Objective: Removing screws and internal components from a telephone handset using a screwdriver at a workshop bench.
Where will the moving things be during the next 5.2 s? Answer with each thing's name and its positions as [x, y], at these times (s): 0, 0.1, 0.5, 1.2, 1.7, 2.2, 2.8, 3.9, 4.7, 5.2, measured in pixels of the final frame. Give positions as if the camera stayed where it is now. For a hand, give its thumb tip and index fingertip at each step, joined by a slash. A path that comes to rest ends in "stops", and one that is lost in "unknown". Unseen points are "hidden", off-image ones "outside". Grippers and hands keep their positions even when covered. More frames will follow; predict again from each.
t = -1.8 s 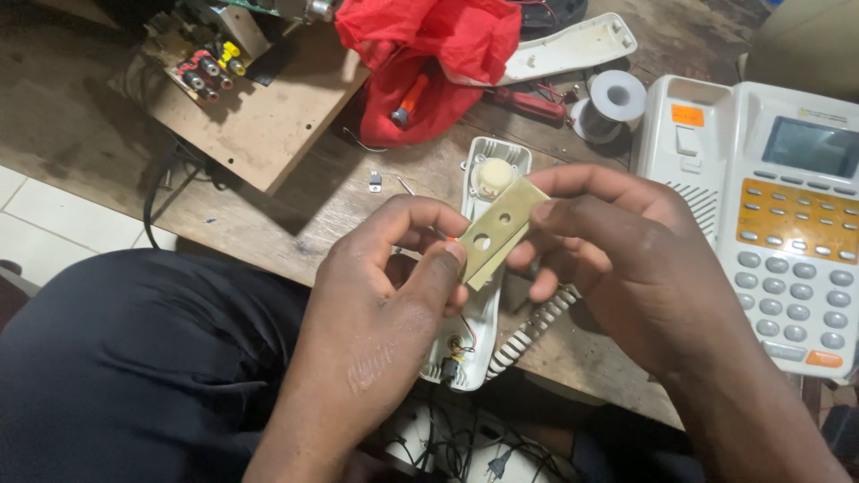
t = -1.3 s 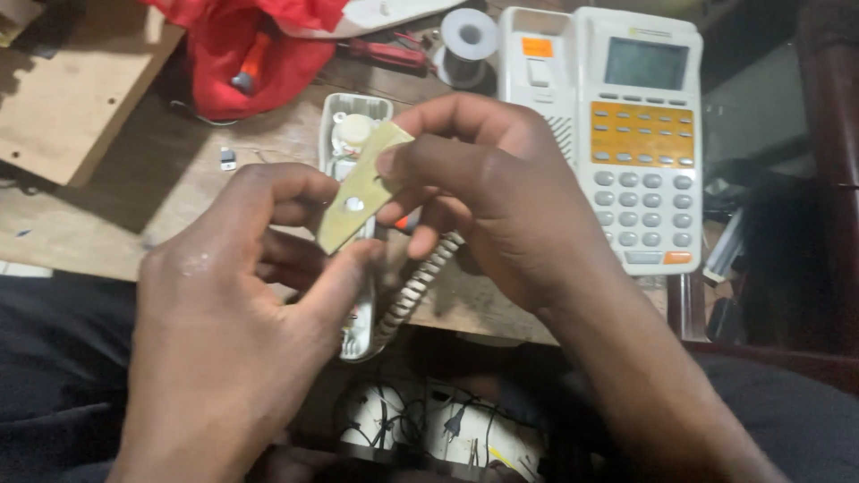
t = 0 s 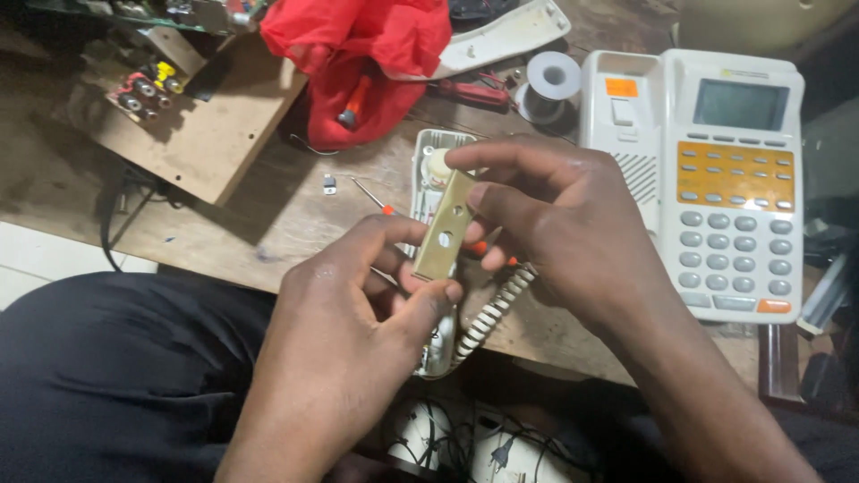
brass-coloured metal plate with two holes: [447, 225] [445, 226] [445, 230] [441, 220] [502, 180] [439, 236] [438, 243] [429, 210] [407, 258] [426, 257]
left hand: [452, 292]/[435, 242] [444, 274]/[431, 251] [432, 267]/[442, 253] [421, 293]/[418, 249] [445, 298]/[407, 241] [437, 305]/[416, 240] [418, 304]/[406, 266] [356, 232]/[385, 201] [386, 217]/[394, 196] [424, 324]/[402, 225]
right hand: [471, 193]/[444, 165] [465, 195]/[443, 166] [466, 211]/[446, 183] [474, 192]/[457, 164] [547, 152]/[515, 127] [457, 204]/[438, 187] [442, 206]/[426, 195] [463, 210]/[458, 191] [421, 232]/[418, 212] [424, 240]/[419, 214]

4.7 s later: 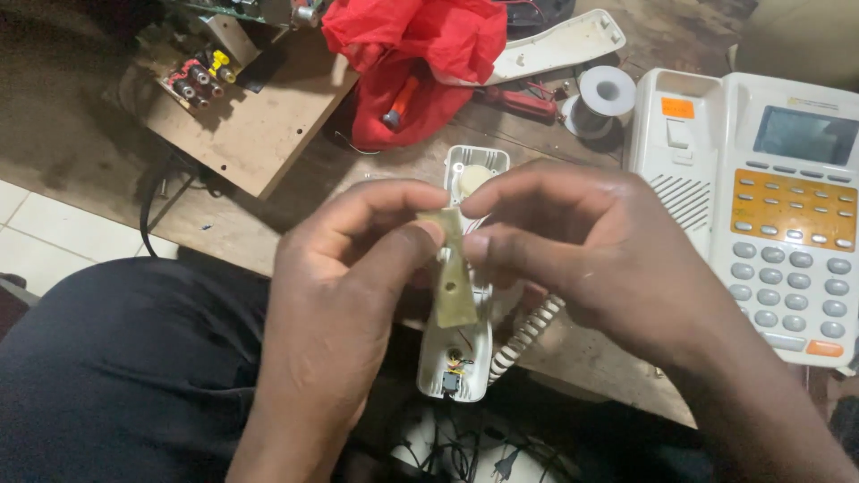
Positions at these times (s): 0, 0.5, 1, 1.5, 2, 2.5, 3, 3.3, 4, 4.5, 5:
brass-coloured metal plate with two holes: [452, 271] [467, 269] [461, 270] [464, 273] [462, 271] [464, 262] [463, 265] [464, 264] [493, 241] [463, 227] [467, 225]
open white telephone handset shell: [464, 274] [464, 273] [461, 272] [465, 273] [464, 272] [463, 270] [464, 270] [464, 271] [461, 273] [463, 252] [466, 251]
left hand: [436, 228]/[444, 206] [458, 337]/[441, 234] [432, 327]/[451, 213] [438, 326]/[449, 224] [436, 326]/[462, 235] [434, 320]/[455, 229] [450, 323]/[457, 227] [444, 321]/[454, 225] [432, 322]/[458, 236] [446, 288]/[451, 191] [452, 294]/[449, 207]
right hand: [470, 245]/[465, 223] [467, 252]/[462, 224] [465, 252]/[458, 222] [468, 254]/[459, 223] [472, 245]/[465, 220] [482, 225]/[467, 214] [478, 240]/[465, 215] [482, 225]/[465, 214] [504, 228]/[519, 223] [480, 241]/[477, 249] [499, 244]/[484, 166]

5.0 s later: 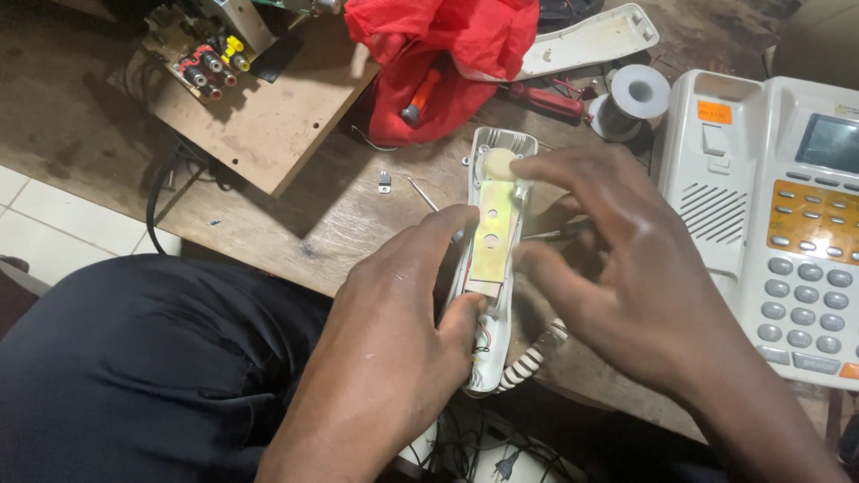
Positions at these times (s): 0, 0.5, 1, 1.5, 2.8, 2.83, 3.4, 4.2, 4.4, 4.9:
brass-coloured metal plate with two holes: [493, 232] [493, 243] [488, 247] [489, 250] [554, 179] [545, 184] [488, 246] [497, 249] [493, 249] [488, 269]
left hand: [475, 304]/[475, 212] [477, 302]/[474, 209] [475, 308]/[470, 212] [473, 315]/[485, 213] [471, 312]/[479, 211] [472, 311]/[478, 208] [468, 309]/[479, 211] [470, 311]/[456, 301] [463, 311]/[458, 288] [446, 321]/[464, 288]
right hand: [526, 253]/[513, 170] [508, 245]/[511, 202] [507, 229]/[497, 199] [521, 223]/[503, 199] [596, 179]/[612, 158] [589, 186]/[595, 172] [497, 307]/[489, 265] [516, 218]/[511, 208] [510, 219]/[502, 199] [501, 233]/[486, 221]

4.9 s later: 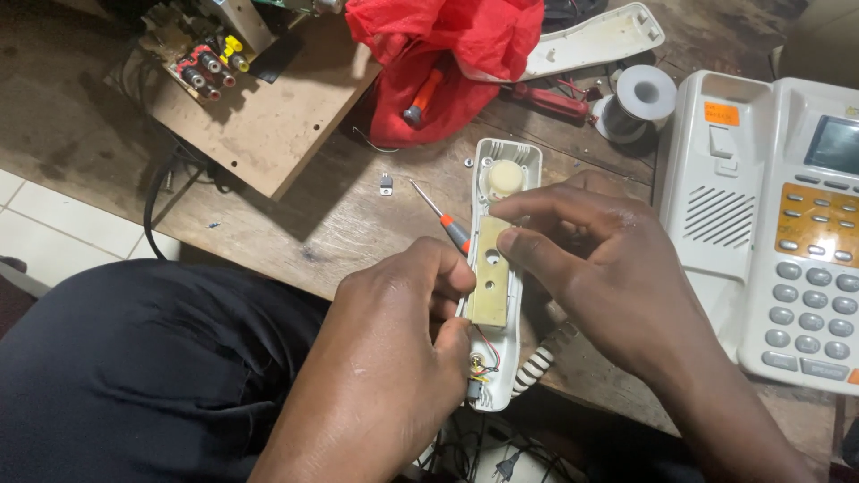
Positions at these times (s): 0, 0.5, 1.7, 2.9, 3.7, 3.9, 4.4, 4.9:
brass-coloured metal plate with two holes: [491, 272] [491, 273] [489, 272] [490, 289] stops
left hand: [448, 325]/[467, 292] [457, 330]/[461, 328] [452, 317]/[462, 293] [456, 306]/[461, 286] [460, 308]/[461, 286] [460, 308]/[463, 287] [454, 318]/[462, 286] [454, 322]/[464, 286]
right hand: [504, 236]/[489, 223] [507, 239]/[497, 215] [492, 341]/[496, 211] [493, 360]/[497, 223] [492, 360]/[498, 230] [490, 362]/[498, 234] [503, 367]/[500, 219] [497, 362]/[501, 230]

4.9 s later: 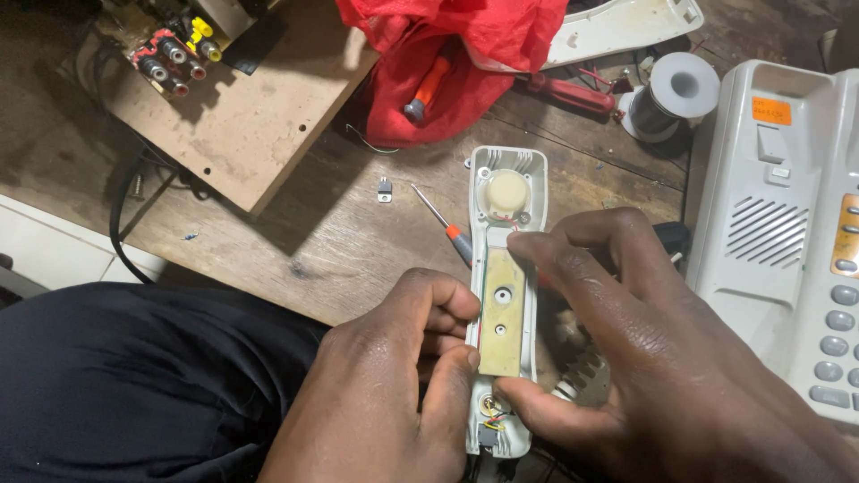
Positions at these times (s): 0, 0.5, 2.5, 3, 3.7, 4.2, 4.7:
left hand: [461, 353]/[472, 311] [458, 359]/[473, 311] [479, 331]/[450, 299] [476, 332]/[446, 291] [472, 349]/[459, 293] [474, 345]/[469, 277] [466, 349]/[480, 290]

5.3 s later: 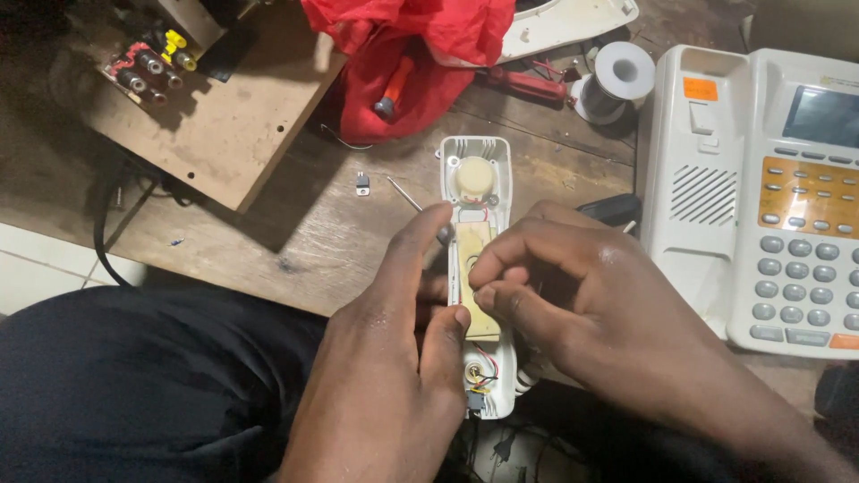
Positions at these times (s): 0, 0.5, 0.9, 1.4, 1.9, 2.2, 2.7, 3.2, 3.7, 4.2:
left hand: [455, 322]/[450, 203] [448, 330]/[470, 231] [491, 361]/[468, 220] [480, 353]/[467, 213] [480, 353]/[471, 217] [482, 346]/[475, 213] [473, 347]/[474, 219] [477, 353]/[481, 224] [490, 346]/[466, 229] [468, 358]/[474, 236]
right hand: [489, 290]/[479, 291] [491, 307]/[471, 305] [491, 307]/[475, 302] [492, 321]/[481, 315] [489, 324]/[483, 319] [493, 339]/[497, 332] [496, 321]/[475, 314] [526, 320]/[482, 307] [505, 341]/[477, 298] [506, 322]/[493, 294]

